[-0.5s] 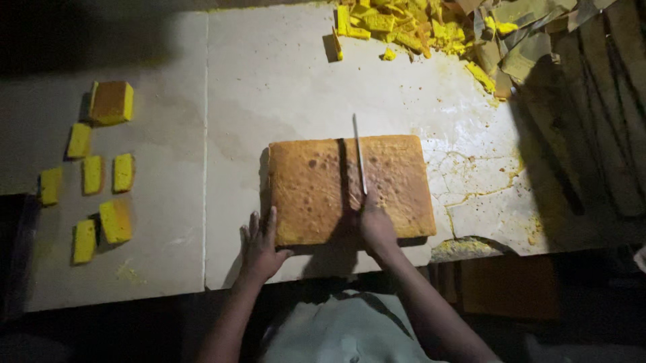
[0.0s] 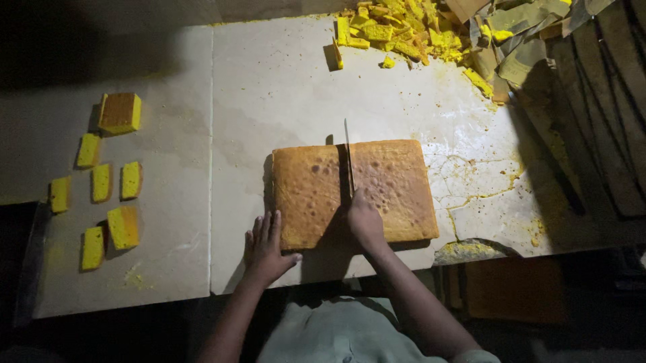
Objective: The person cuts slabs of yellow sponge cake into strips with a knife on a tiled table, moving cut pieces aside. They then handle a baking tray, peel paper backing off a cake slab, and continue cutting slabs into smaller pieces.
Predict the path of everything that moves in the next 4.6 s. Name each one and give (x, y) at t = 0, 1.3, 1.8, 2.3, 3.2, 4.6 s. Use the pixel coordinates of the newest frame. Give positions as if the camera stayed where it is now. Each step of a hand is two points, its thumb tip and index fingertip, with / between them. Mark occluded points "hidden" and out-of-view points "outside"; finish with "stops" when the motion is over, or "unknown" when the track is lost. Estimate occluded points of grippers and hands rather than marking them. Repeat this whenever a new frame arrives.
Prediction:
long knife: (350, 169) (349, 160) (369, 262) (326, 175) (313, 145) (384, 153)
left hand: (301, 258)/(277, 210) (327, 235)/(337, 203) (345, 249)/(342, 202) (284, 256)/(286, 219) (291, 247)/(287, 216) (303, 260)/(286, 214)
right hand: (348, 206)/(360, 184) (341, 182)/(350, 177) (376, 287)/(378, 281) (337, 213)/(337, 208) (306, 184)/(317, 176) (394, 195)/(396, 184)

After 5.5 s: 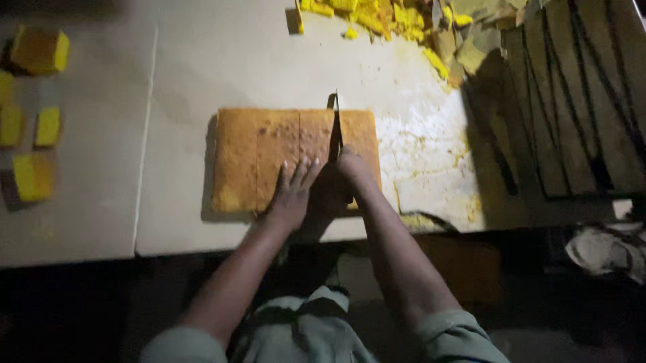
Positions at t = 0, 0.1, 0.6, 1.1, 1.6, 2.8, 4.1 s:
long knife: (339, 131) (341, 153) (347, 220) (403, 263) (411, 189) (386, 226) (349, 218)
brown-topped sponge cake slab: (297, 160) (297, 160) (297, 160) (325, 148) (424, 124) (434, 132) (434, 132)
sponge cake strip: (235, 160) (235, 160) (235, 160) (266, 155) (373, 154) (284, 174) (273, 210)
left hand: (308, 196)/(322, 165) (317, 198)/(329, 165) (326, 213)/(329, 170) (278, 176)/(268, 138) (364, 131)/(368, 97) (311, 201)/(316, 146) (334, 226)/(331, 208)
right hand: (332, 152)/(340, 149) (330, 181)/(342, 173) (351, 233)/(353, 235) (367, 300)/(380, 295) (383, 225)/(395, 219) (384, 284)/(394, 269) (344, 277)/(354, 264)

